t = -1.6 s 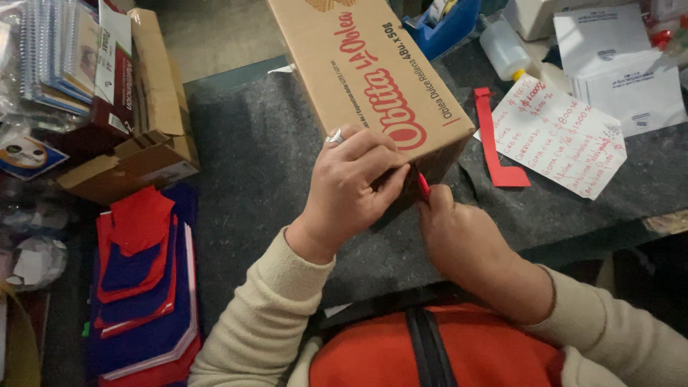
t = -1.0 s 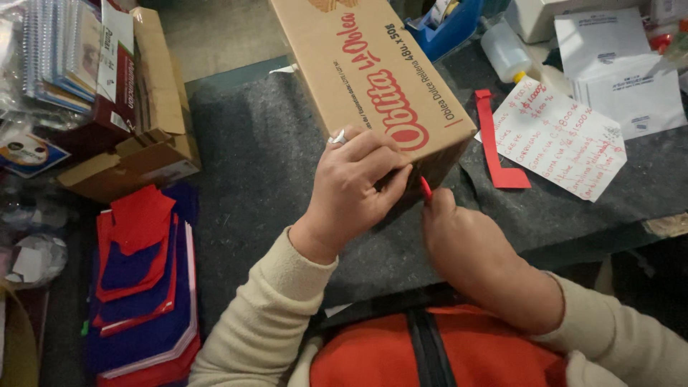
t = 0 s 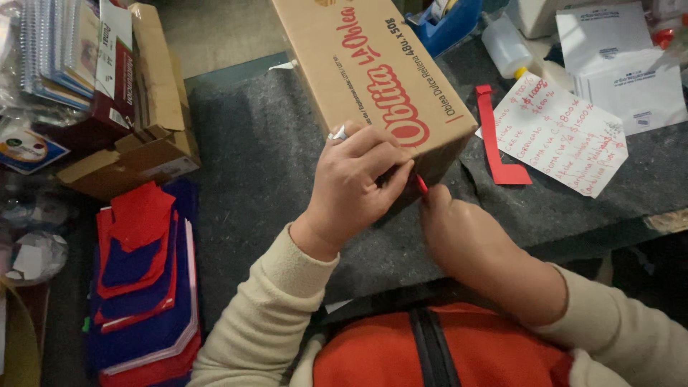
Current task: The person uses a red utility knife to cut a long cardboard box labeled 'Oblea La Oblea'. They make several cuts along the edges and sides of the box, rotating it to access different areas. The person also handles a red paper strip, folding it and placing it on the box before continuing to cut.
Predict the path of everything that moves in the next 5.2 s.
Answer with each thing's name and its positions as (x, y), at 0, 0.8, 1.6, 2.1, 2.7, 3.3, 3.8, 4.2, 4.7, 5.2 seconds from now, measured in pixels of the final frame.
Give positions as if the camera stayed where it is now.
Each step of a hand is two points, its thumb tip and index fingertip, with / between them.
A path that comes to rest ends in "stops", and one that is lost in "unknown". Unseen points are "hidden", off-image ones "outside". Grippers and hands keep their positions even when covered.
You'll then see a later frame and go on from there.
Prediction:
red utility knife: (425, 190) (425, 195) (416, 193) (423, 205) (417, 202) (420, 213) (415, 204) (415, 205) (410, 206) (416, 215)
right hand: (432, 223)/(438, 216) (435, 226)/(439, 217) (426, 223)/(434, 217) (434, 237)/(435, 226) (430, 234)/(434, 226) (422, 233)/(424, 202) (427, 241)/(420, 205) (429, 238)/(419, 205) (423, 238)/(413, 206) (415, 230)/(423, 217)

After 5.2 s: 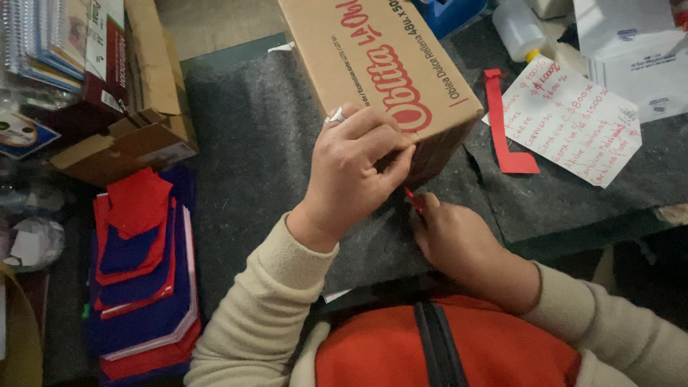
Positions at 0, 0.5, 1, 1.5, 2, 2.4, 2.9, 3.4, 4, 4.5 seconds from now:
long Oblita cardboard box: (375, 56) (374, 55) (373, 57) (371, 67) (412, 68) (457, 41) (467, 0) (357, 70) (352, 126) (352, 141)
red utility knife: (416, 203) (411, 200) (499, 169) (489, 151) (651, 83) outside outside (538, 200) (539, 170) (490, 92)
left hand: (410, 149)/(406, 146) (412, 145)/(402, 148) (385, 174)/(335, 110) (364, 203)/(298, 123) (369, 186)/(258, 98) (396, 138)/outside (383, 63)/outside outside (474, 77)/(457, 50) (440, 231)/(322, 182)
right hand: (414, 218)/(423, 206) (412, 204)/(424, 204) (499, 152)/(489, 161) (502, 127)/(482, 133) outside/(622, 72) outside outside (542, 180)/(506, 185) (543, 153)/(526, 169) (494, 65)/(482, 89)

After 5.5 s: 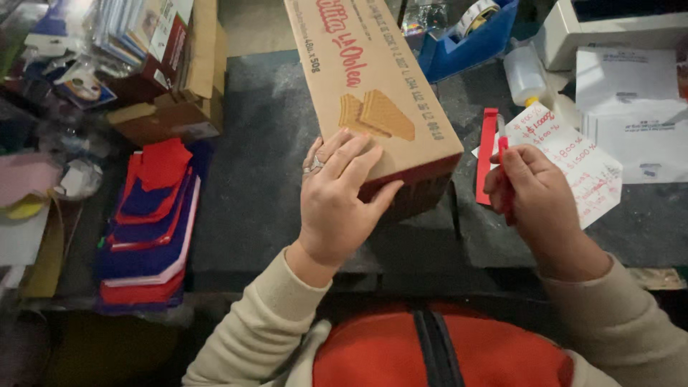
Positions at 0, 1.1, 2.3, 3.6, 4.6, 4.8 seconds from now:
long Oblita cardboard box: (365, 81) (351, 76) stops
red utility knife: (505, 172) (419, 207) (419, 237) (425, 232) (412, 199) (410, 193)
right hand: (510, 150)/(496, 160) (416, 222)/(427, 191) (421, 232)/(403, 217) (430, 225)/(409, 218) (418, 229)/(424, 193) (414, 227)/(417, 192)

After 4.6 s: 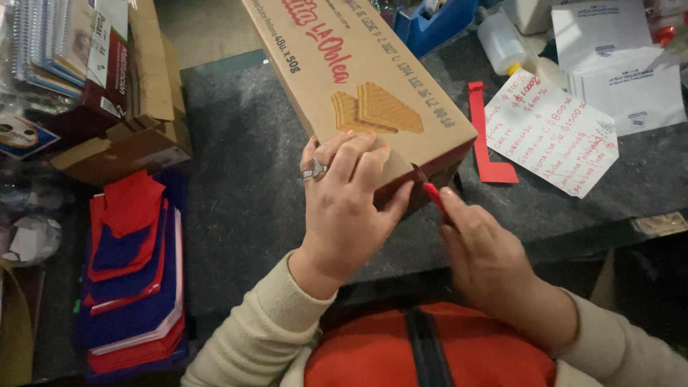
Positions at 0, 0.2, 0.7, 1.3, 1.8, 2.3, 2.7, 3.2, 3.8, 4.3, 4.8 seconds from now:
red utility knife: (435, 198) (431, 192) (431, 190) (428, 190) (423, 186) (422, 183) (426, 188) (428, 190) (426, 194) (430, 200) (435, 204)
right hand: (446, 228)/(449, 190) (441, 227)/(441, 190) (437, 227)/(440, 190) (432, 228)/(435, 194) (431, 223)/(430, 190) (434, 221)/(431, 188) (436, 221)/(433, 194) (435, 225)/(432, 193) (437, 234)/(433, 198) (444, 242)/(439, 203) (451, 244)/(445, 206)

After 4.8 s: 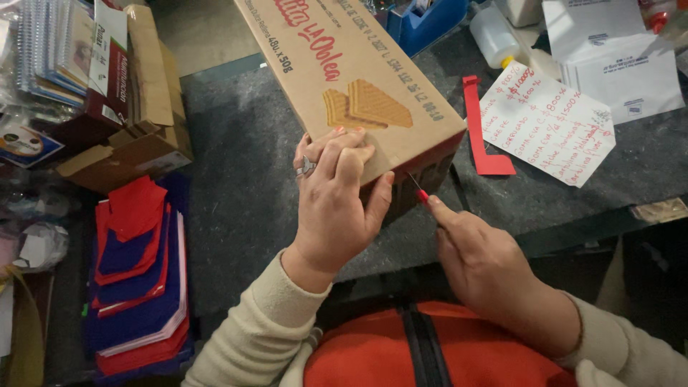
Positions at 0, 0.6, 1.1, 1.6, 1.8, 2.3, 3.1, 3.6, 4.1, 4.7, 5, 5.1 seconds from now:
long Oblita cardboard box: (343, 71) (342, 71) (340, 71) (340, 70) (341, 70) (335, 69) (332, 74) (340, 79) (360, 87) (334, 136) (311, 141) (304, 144)
red utility knife: (425, 198) (422, 198) (422, 200) (421, 198) (441, 212) (421, 183) (410, 172) (411, 177) (510, 99) (458, 128) (499, 33) (490, 11)
left hand: (390, 176)/(371, 151) (390, 175)/(369, 152) (389, 177)/(370, 151) (389, 179)/(370, 152) (391, 180)/(372, 152) (391, 181)/(370, 152) (391, 183)/(370, 153) (388, 179)/(367, 153) (391, 213)/(317, 150) (180, 232)/(188, 193) (292, 292)/(213, 242) (334, 305)/(240, 254)
right hand: (442, 237)/(434, 199) (435, 235)/(430, 198) (433, 241)/(431, 199) (431, 239)/(428, 198) (446, 234)/(444, 198) (434, 225)/(428, 183) (423, 225)/(414, 178) (433, 230)/(421, 183) (514, 110)/(505, 94) (468, 136)/(452, 130) (496, 27)/(488, 15) (490, 10)/outside

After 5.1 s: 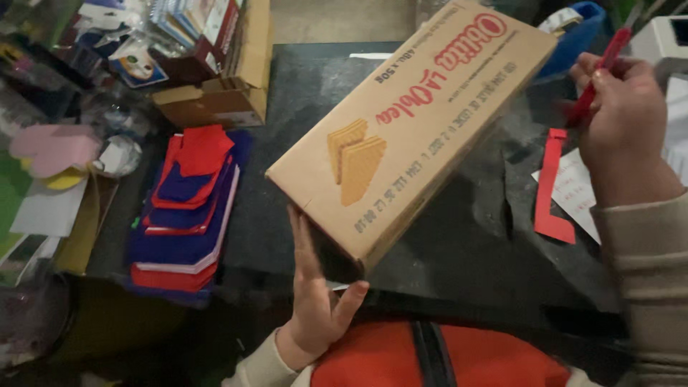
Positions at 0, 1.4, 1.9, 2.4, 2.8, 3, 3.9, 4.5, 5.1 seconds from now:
long Oblita cardboard box: (409, 134) (396, 123) (418, 137) stops
red utility knife: (600, 73) (456, 279) (630, 198) (605, 165) (538, 123) (543, 117) (549, 200) (541, 165) (556, 237)
red L-shaped paper strip: (546, 188) (546, 188) (546, 188) (546, 188) (526, 184) (531, 176) (560, 221) (538, 190) (538, 202)
left hand: (361, 286)/(294, 211) (228, 25)/(284, 25) (233, 63)/(254, 65) (265, 144)/(274, 137) (370, 210)/(370, 204) (372, 223)/(373, 216) (525, 214)/(515, 206) (496, 205)/(491, 194) (473, 240)/(487, 222)
right hand: (600, 73)/(599, 60) (466, 284)/(457, 281) (615, 212)/(620, 201) (583, 174)/(600, 176) (521, 143)/(536, 152) (530, 139)/(536, 137) (539, 226)/(522, 199) (529, 195)/(513, 172) (538, 214)/(532, 199)

